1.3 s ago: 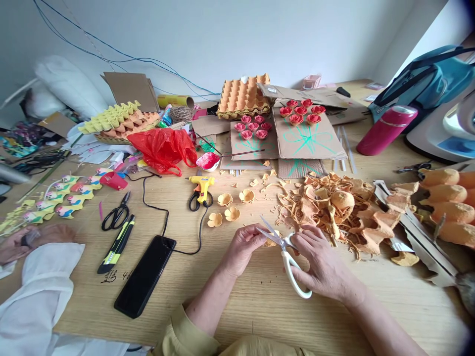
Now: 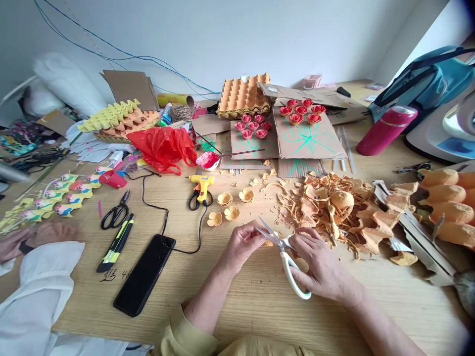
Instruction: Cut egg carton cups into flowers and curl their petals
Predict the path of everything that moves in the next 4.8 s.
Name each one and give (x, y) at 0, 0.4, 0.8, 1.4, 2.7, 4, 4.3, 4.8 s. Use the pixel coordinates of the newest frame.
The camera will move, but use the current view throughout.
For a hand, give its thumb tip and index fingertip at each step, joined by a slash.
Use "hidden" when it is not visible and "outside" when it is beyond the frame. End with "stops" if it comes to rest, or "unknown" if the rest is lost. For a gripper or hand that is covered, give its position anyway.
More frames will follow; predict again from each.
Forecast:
white-handled scissors: (286, 255) (286, 255) (286, 255) (286, 255) (285, 250) (305, 230) (302, 232) (298, 235)
orange egg carton flower cup: (268, 240) (267, 240) (266, 240) (265, 239) (261, 237) (279, 244) (277, 241) (275, 238)
left hand: (271, 235)/(274, 239) (273, 237)/(270, 242) (269, 238)/(268, 240) (268, 238)/(268, 241) (265, 237)/(264, 240) (286, 260)/(281, 238) (286, 257)/(278, 242) (285, 253)/(286, 238)
right hand: (285, 264)/(295, 262) (284, 265)/(292, 258) (284, 265)/(293, 260) (284, 266)/(295, 262) (286, 258)/(293, 260) (287, 250)/(290, 234) (286, 251)/(289, 238) (283, 251)/(289, 243)

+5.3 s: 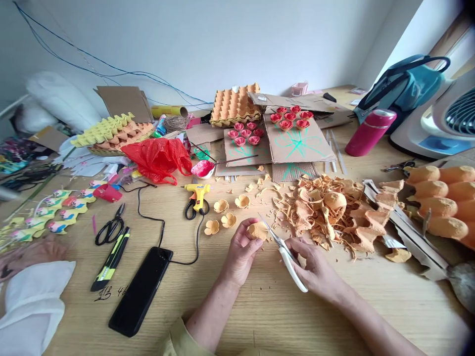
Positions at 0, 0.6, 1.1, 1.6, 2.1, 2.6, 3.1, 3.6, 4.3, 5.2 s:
white-handled scissors: (286, 255) (281, 255) (282, 256) (281, 256) (281, 256) (282, 257) (282, 257) (282, 257) (281, 257) (293, 235)
orange egg carton flower cup: (258, 231) (251, 229) (252, 231) (257, 234) (257, 234) (255, 233) (257, 234) (255, 232) (254, 232) (267, 239)
left hand: (263, 240)/(256, 223) (259, 238)/(250, 222) (261, 239)/(252, 223) (267, 242)/(258, 227) (267, 243)/(258, 228) (265, 243)/(256, 226) (267, 244)/(258, 226) (264, 242)/(255, 224) (263, 244)/(255, 225) (271, 249)/(265, 229)
right hand: (280, 255)/(285, 264) (276, 262)/(286, 267) (278, 263)/(287, 265) (278, 266)/(285, 262) (278, 266)/(287, 264) (278, 265)/(289, 267) (278, 267)/(288, 265) (279, 266)/(290, 267) (279, 267)/(290, 266) (281, 253)/(284, 247)

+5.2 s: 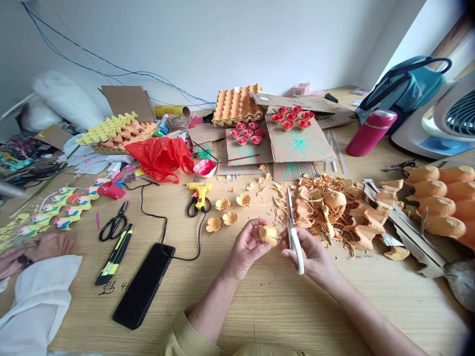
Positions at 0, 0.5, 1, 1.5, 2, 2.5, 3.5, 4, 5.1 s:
white-handled scissors: (293, 232) (297, 229) (297, 229) (298, 229) (293, 245) (291, 242) (281, 247) (282, 248) (283, 252)
orange egg carton flower cup: (268, 235) (274, 245) (272, 243) (266, 241) (264, 241) (261, 234) (259, 233) (263, 236) (265, 240)
left hand: (272, 245)/(267, 226) (271, 242)/(264, 240) (268, 242)/(266, 229) (265, 237)/(264, 226) (260, 236)/(263, 225) (260, 231)/(258, 225) (258, 229)/(256, 228) (266, 234)/(263, 234) (269, 239)/(270, 237)
right hand: (282, 250)/(284, 244) (281, 253)/(285, 237) (281, 252)/(285, 235) (289, 246)/(287, 240) (296, 236)/(282, 256) (294, 242)/(282, 256) (283, 253)/(291, 254) (282, 257)/(288, 253) (281, 262)/(293, 259)

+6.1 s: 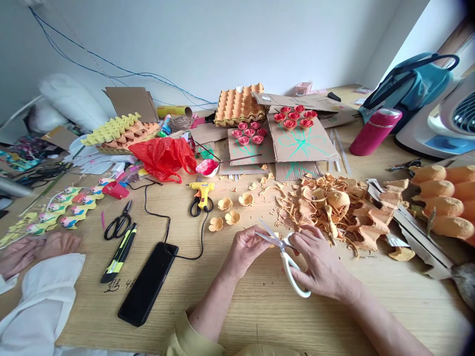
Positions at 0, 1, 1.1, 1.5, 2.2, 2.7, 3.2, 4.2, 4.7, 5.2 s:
white-handled scissors: (286, 254) (286, 255) (286, 255) (286, 253) (294, 240) (297, 232) (304, 228) (292, 247) (287, 255) (287, 256)
orange egg carton flower cup: (269, 242) (261, 241) (261, 241) (257, 237) (267, 242) (277, 257) (278, 243) (262, 228) stops
left hand: (274, 241)/(275, 243) (267, 242)/(267, 244) (267, 242)/(266, 244) (264, 241)/(265, 244) (271, 241)/(266, 240) (285, 259)/(277, 244) (288, 261)/(281, 231) (268, 236)/(260, 219) (262, 234)/(255, 218) (265, 235)/(255, 221)
right hand: (285, 265)/(295, 259) (285, 265)/(296, 261) (285, 266)/(296, 262) (285, 263)/(295, 262) (288, 248)/(296, 256) (284, 252)/(287, 245) (290, 243)/(290, 234) (283, 254)/(287, 260) (278, 262)/(283, 267) (278, 263)/(283, 267)

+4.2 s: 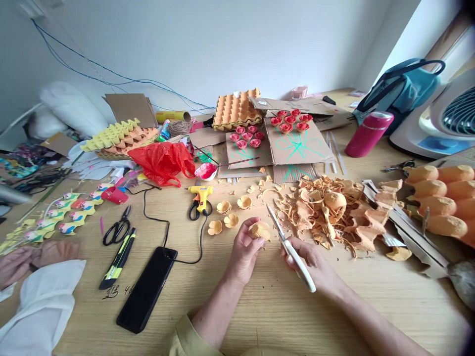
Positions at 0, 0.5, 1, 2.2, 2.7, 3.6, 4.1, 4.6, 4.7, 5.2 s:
white-handled scissors: (290, 249) (285, 257) (285, 258) (285, 259) (286, 259) (286, 253) (303, 233) (304, 227) (301, 228) (273, 289)
orange egg carton flower cup: (260, 230) (254, 230) (256, 231) (258, 232) (257, 232) (257, 232) (277, 243) (270, 235) (250, 223) (234, 250)
left hand: (266, 238)/(258, 221) (260, 237)/(253, 221) (263, 238)/(254, 223) (264, 240)/(255, 225) (263, 240)/(256, 224) (262, 241)/(255, 219) (281, 258)/(276, 229) (265, 238)/(264, 238) (247, 231)/(248, 228) (234, 258)/(234, 263)
right hand: (281, 257)/(285, 262) (276, 265)/(282, 269) (276, 265)/(282, 269) (279, 265)/(284, 271) (280, 268)/(284, 271) (280, 261)/(288, 267) (287, 248)/(290, 240) (296, 238)/(294, 238) (297, 237)/(297, 243) (277, 292)/(281, 292)

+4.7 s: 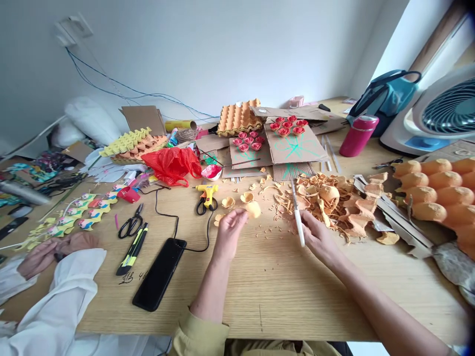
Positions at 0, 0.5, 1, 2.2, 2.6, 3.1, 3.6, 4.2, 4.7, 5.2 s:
white-handled scissors: (298, 216) (273, 276) (278, 261) (280, 226) (274, 225) (266, 214) (278, 205) (282, 209) stops
orange egg carton flower cup: (252, 210) (238, 236) (240, 237) stops
thin wooden stick: hidden hidden hidden (325, 213) (325, 213) (325, 213) (325, 213) (329, 215) (346, 253) (343, 247)
left hand: (249, 216)/(250, 215) (238, 244)/(238, 248) (241, 244)/(241, 248) (241, 243)/(240, 245) stops
right hand: (294, 221)/(295, 228) (278, 274)/(282, 275) (283, 259)/(290, 260) (281, 230)/(286, 226) (274, 227)/(280, 225) (262, 222)/(266, 216) (275, 213)/(280, 204) (331, 228)/(337, 234) (368, 279)/(375, 291) (365, 268)/(368, 278)

